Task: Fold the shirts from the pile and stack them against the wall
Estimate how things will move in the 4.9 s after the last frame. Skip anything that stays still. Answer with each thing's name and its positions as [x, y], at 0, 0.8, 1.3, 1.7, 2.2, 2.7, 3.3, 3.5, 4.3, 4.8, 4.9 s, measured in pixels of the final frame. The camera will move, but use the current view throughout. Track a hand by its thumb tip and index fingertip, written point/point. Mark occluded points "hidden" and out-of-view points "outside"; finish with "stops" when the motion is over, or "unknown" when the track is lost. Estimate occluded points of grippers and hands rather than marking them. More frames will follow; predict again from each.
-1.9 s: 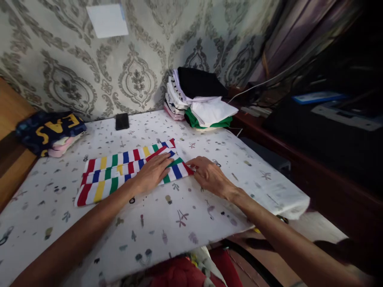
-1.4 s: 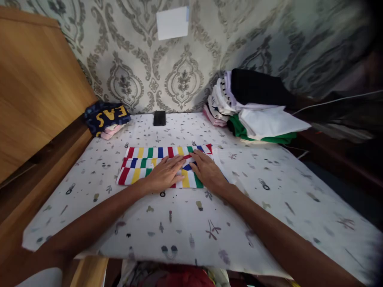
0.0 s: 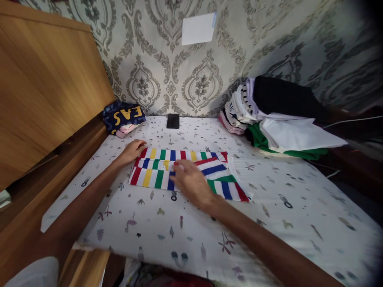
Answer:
multicolor striped shirt: [183, 170] [197, 171] [204, 174] stops
left hand: [145, 147]/[148, 145] [165, 140]/[164, 137] [195, 150]/[189, 151] [190, 153]/[193, 148] [191, 185]/[189, 167] [171, 152]/[172, 151] [175, 151]/[172, 150] [174, 151]/[172, 152] [163, 202]/[173, 198] [156, 207]/[174, 193] [153, 207]/[170, 193]
right hand: [171, 176]/[172, 168] [166, 179]/[169, 176] [191, 184]/[195, 185] [197, 185]/[198, 185] [179, 161]/[179, 155] stops

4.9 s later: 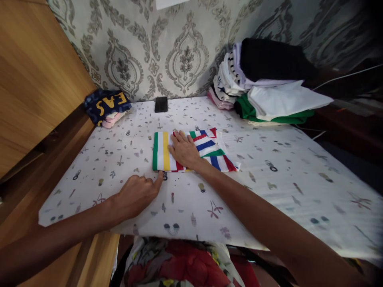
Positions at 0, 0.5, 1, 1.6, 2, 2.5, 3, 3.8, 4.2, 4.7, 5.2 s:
multicolor striped shirt: [191, 151] [189, 151] [190, 150] [190, 151] [192, 149] [216, 146] [213, 149] [209, 148] stops
left hand: [145, 188]/[161, 174] [145, 184]/[156, 172] [143, 177]/[153, 173] [162, 144]/[154, 143] [172, 142]/[164, 140] [214, 124]/[212, 124] [218, 138]/[212, 128] [198, 132]/[201, 127] [200, 127]/[196, 129] [198, 126]/[194, 128] [192, 171]/[196, 173]
right hand: [169, 145]/[170, 136] [169, 145]/[170, 136] [169, 146]/[170, 136] [190, 122]/[182, 121] [198, 125]/[188, 124] unknown

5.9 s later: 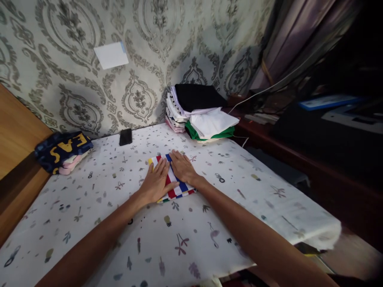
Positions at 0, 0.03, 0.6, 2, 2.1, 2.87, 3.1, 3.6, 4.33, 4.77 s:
multicolor striped shirt: [171, 178] [171, 177] [171, 177] [217, 117] [218, 120] [213, 120] [211, 120] [213, 120] [211, 122] [211, 122]
navy shirt with yellow letters: [64, 149] [64, 149] [64, 149] [64, 149] [64, 149] [64, 149] [64, 149] [64, 149] [86, 164] [142, 191]
left hand: [176, 180]/[170, 163] [177, 182]/[169, 164] [155, 175]/[147, 165] [200, 114]/[205, 114] [199, 117]/[202, 118] [194, 109]/[202, 102] [194, 110]/[202, 103] [110, 146]/[114, 139] [113, 160]/[116, 163] [99, 182]/[102, 179]
right hand: [172, 162]/[169, 154] [172, 162]/[169, 154] [169, 161]/[172, 145] [234, 114]/[237, 111] [234, 115]/[235, 109] [200, 117]/[204, 113] [200, 116]/[203, 112] [204, 113]/[204, 111] [142, 173]/[136, 159] [134, 252]/[129, 228]

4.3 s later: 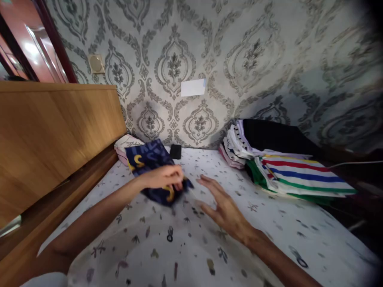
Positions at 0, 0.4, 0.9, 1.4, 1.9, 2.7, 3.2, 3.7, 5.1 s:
navy shirt with yellow letters: [156, 169] [189, 215] [179, 208] [186, 232] [183, 229] [180, 224] [185, 224] [173, 230] [174, 230]
left hand: [177, 175]/[177, 178] [153, 186]/[155, 184] [141, 173]/[140, 173] [135, 167]/[132, 166] [148, 177]/[150, 169] [145, 175]/[141, 174] [134, 214]/[136, 200] [118, 220]/[120, 216] [154, 168]/[153, 169]
right hand: [199, 199]/[195, 183] [173, 277]/[172, 248] [219, 241]/[219, 250] [242, 196]/[238, 202] [209, 218]/[205, 201] [240, 202]/[243, 195] outside outside [212, 173]/[216, 174]

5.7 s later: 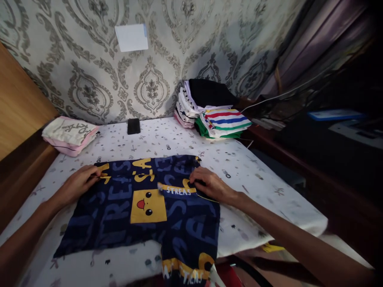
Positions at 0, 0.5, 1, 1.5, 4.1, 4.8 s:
navy shirt with yellow letters: [150, 203] [149, 204] [151, 201] [152, 200] [151, 198] [148, 180]
left hand: [100, 176]/[98, 179] [103, 178]/[102, 178] [111, 165]/[111, 167] [110, 166]/[110, 156] [89, 240]/[102, 222] [99, 189]/[99, 186]
right hand: [195, 180]/[190, 184] [192, 164]/[185, 163] [186, 153]/[182, 153] [171, 163]/[172, 152] [210, 260]/[195, 256] [196, 171]/[195, 177]

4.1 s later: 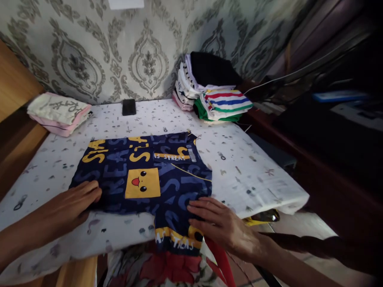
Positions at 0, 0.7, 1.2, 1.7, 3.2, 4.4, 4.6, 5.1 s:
navy shirt with yellow letters: [147, 175] [143, 158] [143, 159] [145, 160] [150, 158] [157, 158] [161, 158] [166, 159]
left hand: [87, 211]/[99, 196] [93, 165]/[94, 164] [95, 165]/[92, 161] [92, 165]/[92, 160] [108, 159]/[107, 145] [104, 128]/[99, 127] [133, 129]/[130, 127] [150, 134]/[148, 135]
right hand: [200, 226]/[187, 224] [193, 150]/[191, 157] [202, 169]/[197, 160] [181, 145]/[181, 144] [159, 161]/[158, 147] [105, 172]/[102, 167] [129, 175]/[133, 169] [147, 165]/[150, 167]

